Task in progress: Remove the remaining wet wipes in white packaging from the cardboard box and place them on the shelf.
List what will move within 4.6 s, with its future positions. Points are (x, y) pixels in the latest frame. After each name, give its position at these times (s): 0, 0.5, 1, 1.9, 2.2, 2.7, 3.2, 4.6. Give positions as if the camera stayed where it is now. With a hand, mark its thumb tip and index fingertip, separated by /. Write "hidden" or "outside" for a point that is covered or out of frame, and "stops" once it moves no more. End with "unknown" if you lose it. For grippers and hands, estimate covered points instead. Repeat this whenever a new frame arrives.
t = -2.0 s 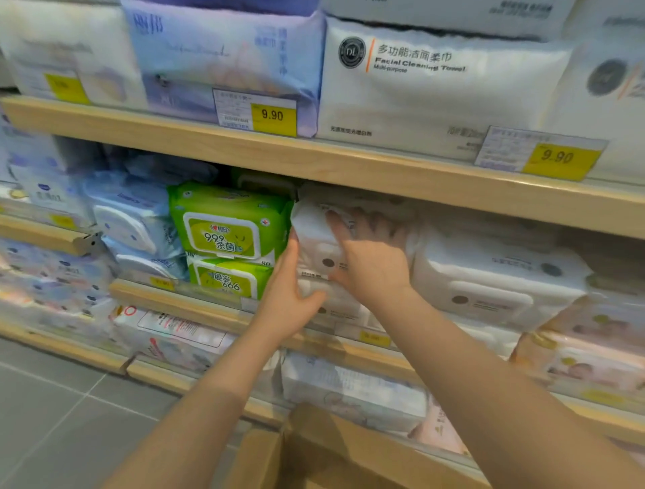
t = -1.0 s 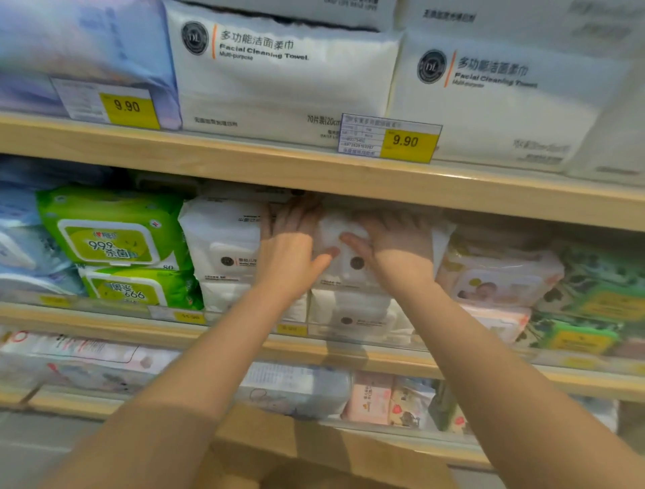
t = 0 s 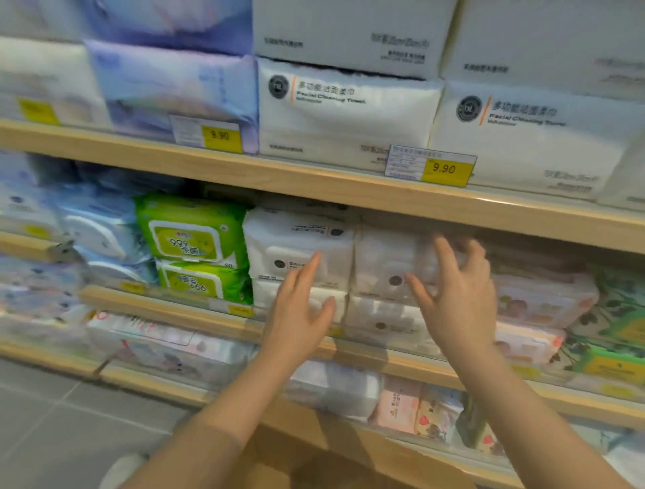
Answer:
green wet wipes pack: (192, 232) (195, 231) (209, 232) (216, 229) (201, 238) (201, 238) hidden hidden
left hand: (331, 294)/(317, 246) (177, 266)/(144, 239) (182, 275)/(135, 236) (192, 274)/(154, 240) (264, 330)/(249, 296) (396, 447)/(391, 410) (444, 450)/(424, 399) (444, 430)/(425, 393)
right hand: (408, 275)/(433, 242) (191, 234)/(201, 194) (182, 226)/(201, 198) (219, 244)/(221, 202) (325, 332)/(326, 291) (439, 446)/(443, 415) (450, 422)/(447, 410) (455, 409)/(459, 403)

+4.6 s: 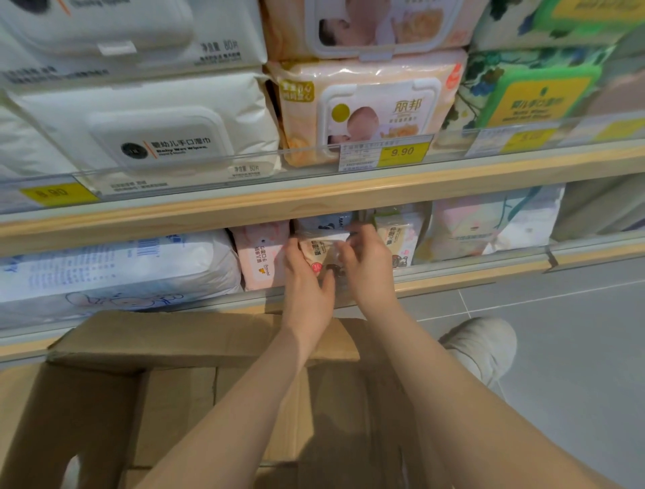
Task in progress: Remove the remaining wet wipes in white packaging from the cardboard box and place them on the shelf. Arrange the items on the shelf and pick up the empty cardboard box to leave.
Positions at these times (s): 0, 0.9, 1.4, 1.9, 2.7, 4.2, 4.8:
left hand: (327, 268)/(298, 233) (352, 267)/(354, 243) (401, 273)/(384, 221) (394, 279)/(372, 224) (389, 270)/(386, 230) (250, 311)/(238, 263) outside
right hand: (339, 239)/(344, 229) (366, 251)/(373, 228) (404, 265)/(400, 227) (404, 262)/(396, 239) (402, 263)/(398, 234) (292, 294)/(301, 247) outside

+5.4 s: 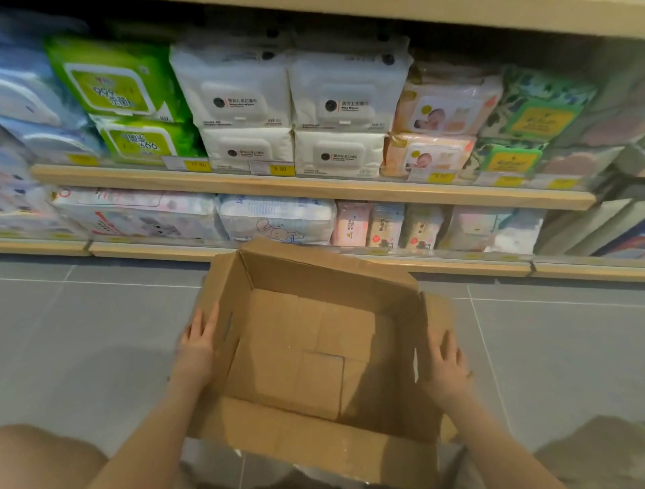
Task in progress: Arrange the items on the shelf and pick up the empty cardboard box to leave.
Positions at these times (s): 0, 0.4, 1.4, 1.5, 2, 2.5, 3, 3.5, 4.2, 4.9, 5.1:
open cardboard box: (317, 358) (315, 355) outside outside outside hidden hidden hidden hidden hidden hidden
left hand: (210, 350)/(210, 302) (215, 325)/(207, 281) unknown
right hand: (423, 374)/(433, 324) (435, 345)/(434, 292) outside outside unknown

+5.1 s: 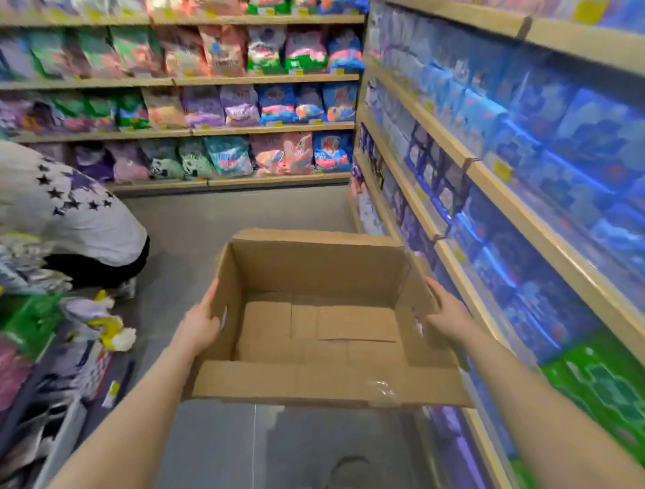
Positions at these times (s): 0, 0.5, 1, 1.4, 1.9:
open cardboard box: (322, 321) (311, 194) (295, 143) (298, 128) (298, 145)
left hand: (212, 316)/(216, 275) (239, 192)/(239, 166) (244, 141)/(245, 125) (256, 124)/(257, 109) (264, 149)/(263, 137)
right hand: (427, 316)/(423, 278) (380, 192)/(378, 170) (347, 144)/(348, 128) (336, 130)/(343, 122) (332, 147)/(332, 137)

